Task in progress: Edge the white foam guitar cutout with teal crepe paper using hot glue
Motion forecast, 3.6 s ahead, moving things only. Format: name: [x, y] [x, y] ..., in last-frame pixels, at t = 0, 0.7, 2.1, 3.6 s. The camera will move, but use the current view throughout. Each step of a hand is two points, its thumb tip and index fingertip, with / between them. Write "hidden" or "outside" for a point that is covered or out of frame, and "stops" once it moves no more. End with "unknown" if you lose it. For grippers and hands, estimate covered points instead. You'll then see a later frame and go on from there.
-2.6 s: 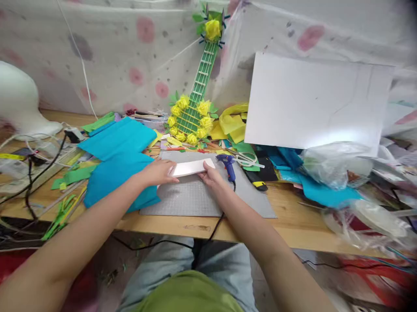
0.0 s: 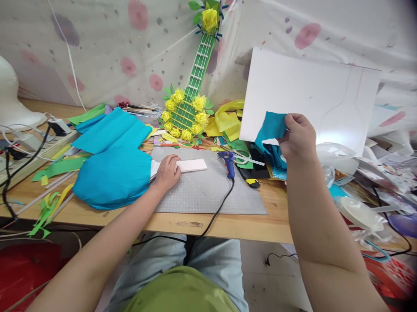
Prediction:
narrow teal crepe paper strip: [269, 139] [208, 157] stops
left hand: [178, 167]/[181, 160] [181, 165]/[173, 147] [161, 166]/[165, 162] [178, 172]/[175, 162]
right hand: [284, 115]/[289, 119] [172, 156]/[173, 155] [181, 168]/[183, 159] [189, 170]/[191, 160]

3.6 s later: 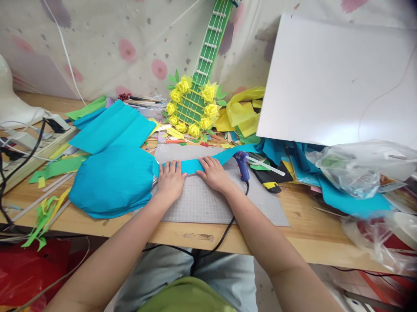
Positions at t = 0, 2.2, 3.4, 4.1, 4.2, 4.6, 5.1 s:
white foam guitar cutout with teal-covered body: [140, 179] [140, 179] [132, 176] [134, 176] [134, 175] [136, 162] [135, 160]
narrow teal crepe paper strip: [220, 158] hidden [276, 160] stops
large teal crepe paper sheet: [114, 129] [114, 129] [114, 129] [109, 125] [111, 116] [92, 21] [194, 109]
left hand: [184, 173]/[181, 162] [181, 167]/[184, 157] [179, 179]/[177, 167] [148, 144]/[140, 136] [143, 128]/[135, 117] [124, 94]/[113, 60] [171, 117]/[160, 100]

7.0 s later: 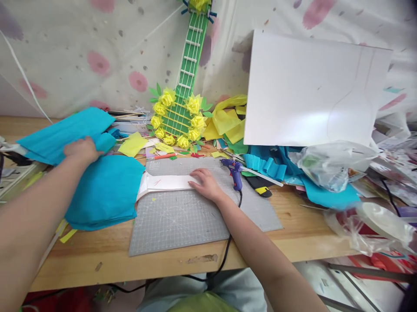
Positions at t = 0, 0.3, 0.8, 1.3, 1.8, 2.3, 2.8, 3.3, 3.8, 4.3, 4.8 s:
wide pleated teal crepe paper strip: hidden hidden [126, 118] [178, 162] [193, 175] [178, 178] [186, 185] [183, 182] [181, 183] [189, 182] [184, 184]
right hand: [190, 182]/[189, 176] [191, 181]/[190, 175] [183, 169]/[183, 157] [188, 150]/[200, 133] [212, 171]/[212, 153] [212, 166]/[204, 153] [195, 176]/[184, 168] [191, 199]/[189, 177] [192, 199]/[189, 178] [191, 201]/[188, 179] [197, 197]/[193, 178]

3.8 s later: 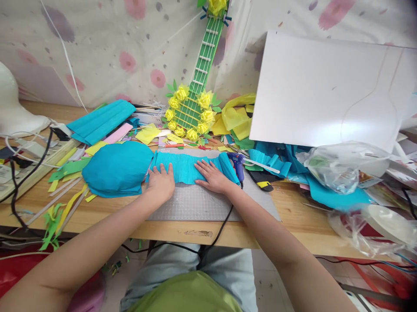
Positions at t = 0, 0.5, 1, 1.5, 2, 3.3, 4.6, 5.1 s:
white foam guitar cutout with teal-covered body: [140, 167] [140, 167] [140, 167] [140, 167] [140, 167] [140, 167] [123, 167] [124, 166]
left hand: [169, 178]/[169, 165] [192, 170]/[190, 157] [181, 173]/[176, 159] [177, 172]/[170, 159] [178, 175]/[169, 158] [186, 178]/[185, 156] [193, 171]/[192, 165] [194, 161]/[192, 160]
right hand: [195, 183]/[194, 165] [193, 184]/[193, 166] [199, 181]/[198, 166] [200, 182]/[201, 164] [200, 180]/[202, 164] [203, 175]/[205, 164] [199, 170]/[199, 165] [199, 163]/[200, 160]

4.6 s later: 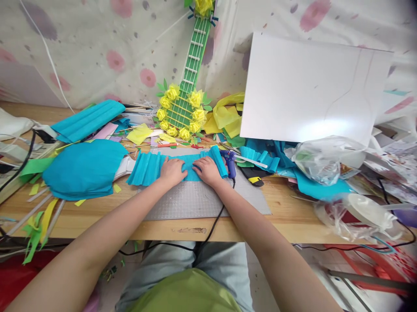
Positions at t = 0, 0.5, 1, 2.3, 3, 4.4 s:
wide pleated teal crepe paper strip: [179, 166] [179, 167] [179, 159] [177, 159] [176, 159] [169, 158]
white-handled scissors: hidden hidden hidden hidden [238, 121] [184, 161]
left hand: [186, 170]/[185, 165] [187, 160]/[184, 159] [177, 154]/[179, 151] [168, 151]/[169, 149] [165, 153]/[166, 152] [163, 152]/[165, 155]
right hand: [192, 168]/[192, 164] [191, 162]/[192, 159] [194, 163]/[192, 157] [235, 155]/[240, 151] [237, 124]/[238, 131] [172, 152]/[181, 165]

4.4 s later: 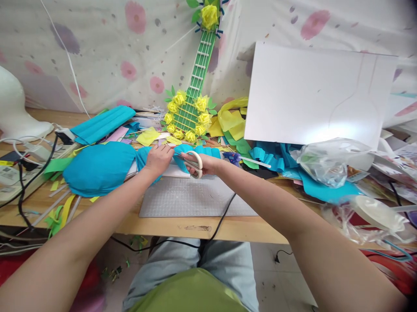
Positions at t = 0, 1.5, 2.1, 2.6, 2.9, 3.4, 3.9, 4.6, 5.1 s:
white foam guitar cutout with teal-covered body: [126, 167] [126, 167] [126, 167] [126, 167] [126, 167] [140, 165] [132, 168] stops
wide pleated teal crepe paper strip: [176, 159] [157, 163] [157, 163] [157, 163] [158, 164] [176, 166] [180, 152] [183, 168] [178, 166]
short pleated teal crepe paper offcut: hidden [210, 160] [205, 136] [145, 126] [151, 134] stops
white-handled scissors: [190, 161] [244, 146] [243, 154] stops
left hand: [171, 153]/[172, 155] [210, 154]/[196, 146] [201, 144]/[196, 128] [156, 131]/[145, 124] [154, 146]/[151, 143] [159, 173]/[168, 169] [149, 146]/[149, 146] [155, 166]/[164, 160] [160, 167]/[162, 159]
right hand: [180, 152]/[188, 165] [241, 146]/[250, 150] [241, 157]/[246, 152] [243, 133]/[247, 132] [177, 177]/[179, 154] [192, 172]/[189, 165] [210, 143]/[209, 143] [207, 158]/[204, 152] [195, 157]/[193, 152]

